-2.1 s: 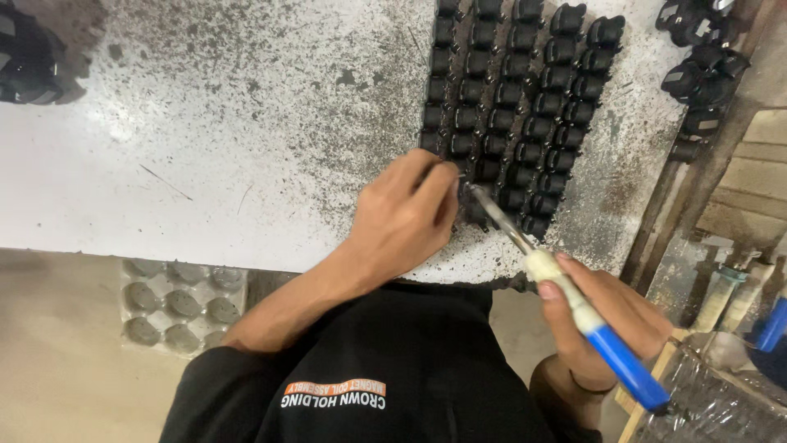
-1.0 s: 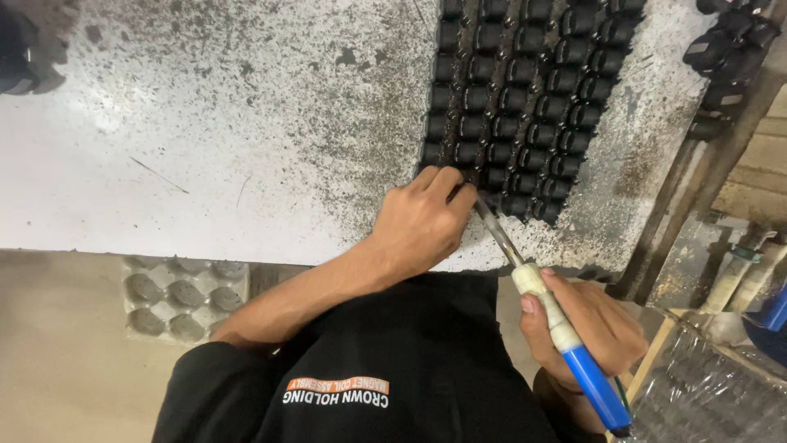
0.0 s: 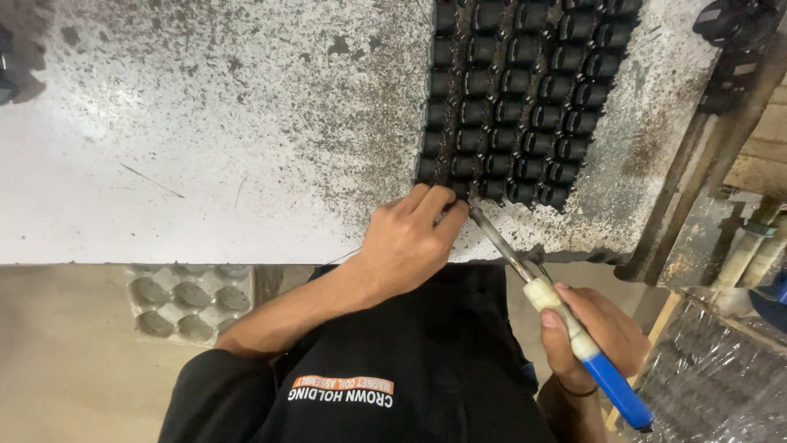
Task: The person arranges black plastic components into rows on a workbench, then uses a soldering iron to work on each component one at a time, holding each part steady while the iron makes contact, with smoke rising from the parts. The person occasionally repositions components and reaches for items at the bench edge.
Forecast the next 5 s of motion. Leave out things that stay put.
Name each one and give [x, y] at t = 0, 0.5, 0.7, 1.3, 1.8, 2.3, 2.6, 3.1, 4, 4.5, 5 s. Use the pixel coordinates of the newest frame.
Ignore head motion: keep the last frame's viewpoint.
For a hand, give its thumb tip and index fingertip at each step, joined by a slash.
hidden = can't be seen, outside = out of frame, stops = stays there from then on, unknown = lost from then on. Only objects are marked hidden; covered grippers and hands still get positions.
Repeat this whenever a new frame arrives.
soldering iron with blue handle: [556, 314] [548, 324] [598, 324] [694, 309] [713, 241] stops
soldering iron with teal collar: [751, 237] [751, 237] [751, 237] [751, 237] [737, 230] [622, 298] [566, 189] [543, 270] [489, 296] [530, 282] [512, 274]
thin solder wire: [460, 203] [462, 207] [463, 209] [534, 304] [522, 290] [567, 306] [559, 198] [438, 211] [439, 207] [432, 198] [435, 189]
left hand: [445, 223]/[458, 204] [454, 219]/[462, 203] [432, 227]/[453, 207] [508, 296]/[536, 297] [505, 286]/[519, 287] [551, 300]/[563, 298] [543, 213]/[556, 205] [404, 228]/[429, 216] [416, 227]/[430, 210] [418, 215]/[422, 188] [403, 208]/[422, 181]
right hand: [548, 306]/[565, 283] [522, 298]/[543, 279] [571, 297]/[587, 274] [687, 316]/[668, 275] [687, 229]/[713, 228] [590, 288]/[613, 283] [493, 268]/[515, 250] [536, 275]/[543, 237] [491, 302]/[506, 280] [528, 292]/[546, 263] [513, 285]/[531, 259]

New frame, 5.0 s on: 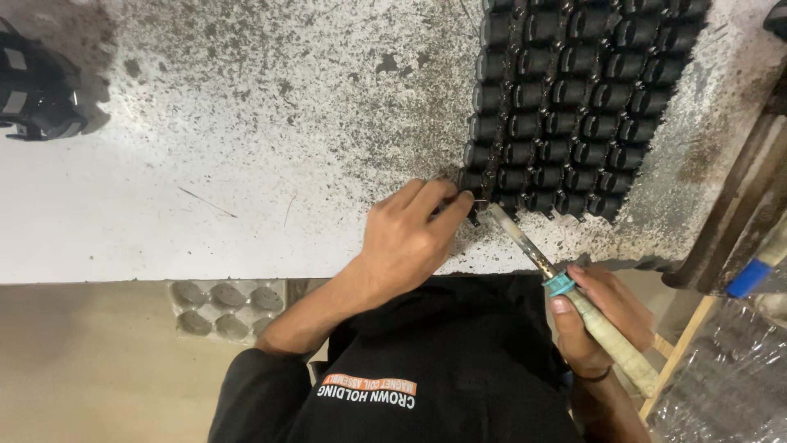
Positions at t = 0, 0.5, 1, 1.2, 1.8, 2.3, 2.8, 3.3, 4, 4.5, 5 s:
soldering iron with teal collar: [563, 289] [573, 285] [574, 266] [574, 272] [575, 262] [588, 240] [598, 229] [597, 207] [615, 181] [569, 176] [627, 144]
thin solder wire: [480, 201] [479, 200] [483, 180] [481, 177] [483, 178] [495, 149] [495, 157] [507, 119] [507, 82] [515, 83] [513, 47]
left hand: [445, 219]/[466, 193] [448, 224]/[469, 196] [447, 203]/[471, 173] [449, 200]/[468, 176] [456, 202]/[478, 174] [460, 171]/[477, 146] [462, 178]/[483, 157] [469, 146]/[487, 122] [467, 105]/[498, 63] [484, 113]/[497, 89] [477, 72]/[501, 34]
right hand: [560, 297]/[577, 269] [563, 290]/[581, 265] [569, 273]/[586, 247] [567, 275]/[586, 248] [565, 266]/[582, 240] [586, 243]/[603, 216] [588, 234]/[606, 211] [590, 208]/[607, 182] [617, 193]/[635, 162] [572, 190]/[581, 168] [632, 157]/[649, 125]

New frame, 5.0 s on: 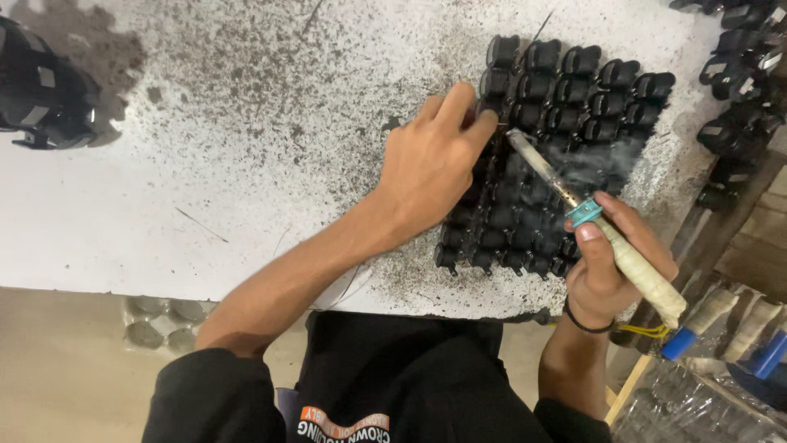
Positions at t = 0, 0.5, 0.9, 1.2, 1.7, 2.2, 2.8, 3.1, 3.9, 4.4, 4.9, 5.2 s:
soldering iron with teal collar: [589, 217] [563, 211] [606, 192] [597, 182] [581, 174] [615, 156] [601, 144] [598, 137] [713, 379] [727, 328] stops
soldering iron with cream taped handle: [750, 320] [750, 320] [750, 320] [750, 320] [750, 320] [750, 320] [750, 320] [750, 320] [750, 320] [750, 320] [705, 335] [608, 343]
thin solder wire: [502, 126] [509, 128] [508, 114] [508, 103] [519, 102] [519, 46] [525, 71] [535, 137] [564, 326] [512, 348] [521, 324] [578, 382]
left hand: [469, 140]/[493, 114] [478, 148]/[489, 135] [486, 87]/[516, 55] [471, 117]/[485, 105] [487, 120]/[498, 106] [482, 55]/[509, 34] [492, 91]/[500, 82] [498, 88]/[510, 65] [532, 324]/[563, 326] [501, 340]/[507, 340] [508, 322]/[517, 320] [564, 369]/[576, 373]
right hand: [592, 229]/[607, 204] [560, 223]/[586, 198] [604, 202]/[619, 174] [594, 195]/[609, 172] [580, 189]/[602, 160] [614, 176]/[630, 149] [594, 156]/[620, 131] [594, 151]/[621, 122] [714, 394]/[708, 363] [693, 332]/[673, 297] [671, 336]/[693, 346] [586, 347]/[595, 337]

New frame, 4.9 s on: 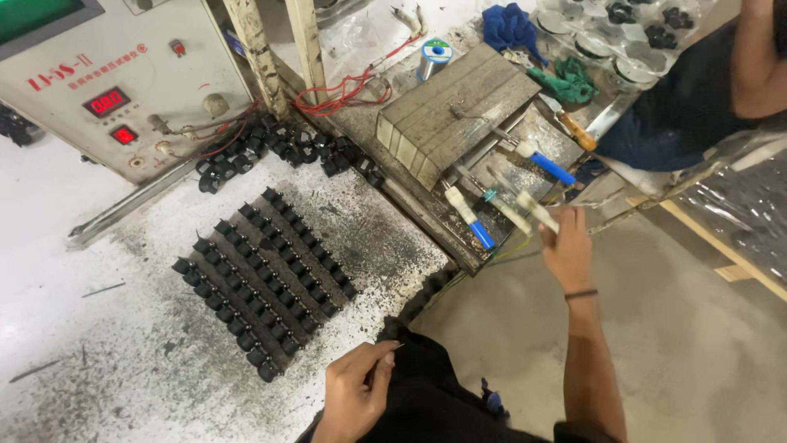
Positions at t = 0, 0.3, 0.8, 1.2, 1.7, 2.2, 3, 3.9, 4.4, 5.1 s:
soldering iron with cream taped handle: [531, 206] [471, 285] [329, 298] [368, 341] [371, 351] [372, 350] [364, 354] [364, 349] [367, 333] [364, 337]
thin solder wire: [400, 345] [455, 332] [360, 293] [257, 374] [295, 359] [295, 359] [299, 360] [302, 357] [263, 355] [291, 342]
left hand: [390, 353]/[394, 345] [438, 336]/[446, 330] [357, 306]/[362, 296] [253, 396]/[255, 379] [291, 380]/[288, 365] [295, 379]/[290, 363] [301, 379]/[293, 366] [299, 386]/[292, 364] [255, 393]/[242, 363] [293, 369]/[285, 351]
right hand: [538, 225]/[550, 214] [487, 300]/[486, 286] [382, 352]/[368, 292] [393, 333]/[373, 322] [396, 343]/[380, 333] [400, 340]/[383, 333] [394, 348]/[381, 335] [394, 348]/[379, 337] [401, 320]/[385, 312] [398, 326]/[382, 320]

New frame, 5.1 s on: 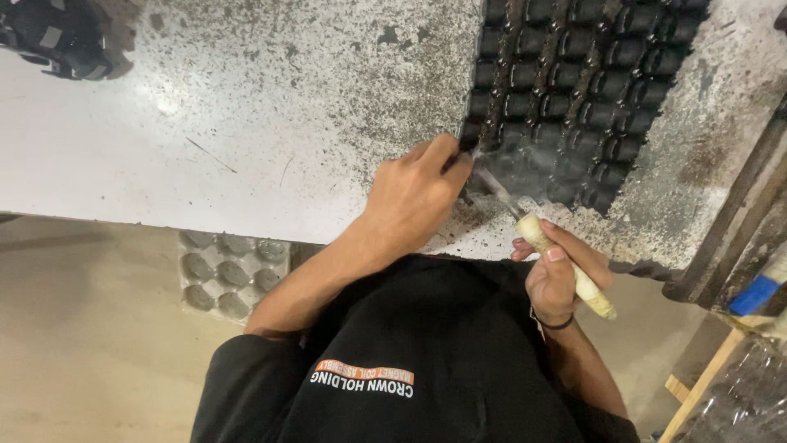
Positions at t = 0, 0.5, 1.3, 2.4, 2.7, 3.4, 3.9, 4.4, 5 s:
soldering iron with cream taped handle: [537, 236] [552, 233] [543, 231] [555, 215] [556, 218] [550, 217] [567, 192] stops
thin solder wire: [475, 160] [474, 158] [475, 156] [487, 132] [484, 134] [490, 129] [496, 106] stops
left hand: [450, 184]/[462, 162] [453, 174]/[462, 158] [457, 170]/[466, 158] [462, 150]/[473, 138] [463, 152]/[473, 139] [465, 145]/[473, 134] [463, 119]/[490, 81] [470, 123]/[479, 109] [471, 136]/[476, 117]
right hand: [561, 253]/[550, 226] [562, 255]/[555, 224] [573, 252]/[572, 224] [578, 232]/[572, 208] [579, 237]/[581, 212] [573, 233]/[568, 204] [591, 209]/[582, 181] [595, 203]/[583, 177] [599, 206]/[588, 181]

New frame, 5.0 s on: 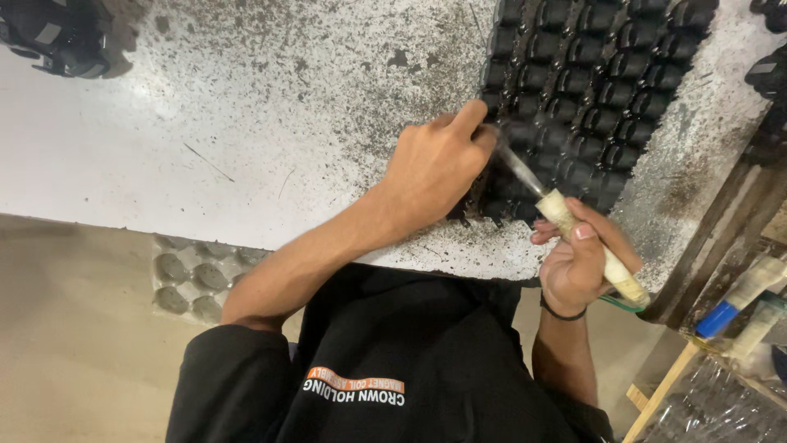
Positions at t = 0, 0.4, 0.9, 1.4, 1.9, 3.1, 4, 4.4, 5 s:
soldering iron with cream taped handle: [561, 214] [567, 212] [616, 215] [566, 188] [576, 187] [576, 155] [579, 155] [575, 153] [584, 123]
thin solder wire: [494, 133] [493, 135] [497, 137] [500, 107] hidden [513, 72] [508, 77] [511, 71] [514, 37]
left hand: [469, 158]/[475, 140] [469, 151]/[478, 134] [458, 165]/[482, 139] [470, 123]/[490, 101] [478, 131]/[480, 121] [489, 78]/[520, 44] [484, 92]/[493, 80] [484, 86]/[495, 74] [484, 48]/[515, 21]
right hand: [585, 231]/[576, 207] [584, 232]/[574, 206] [631, 232]/[630, 207] [592, 202]/[581, 177] [600, 202]/[586, 178] [604, 168]/[592, 142] [610, 168]/[596, 142] [607, 165]/[593, 140] [612, 135]/[606, 110]

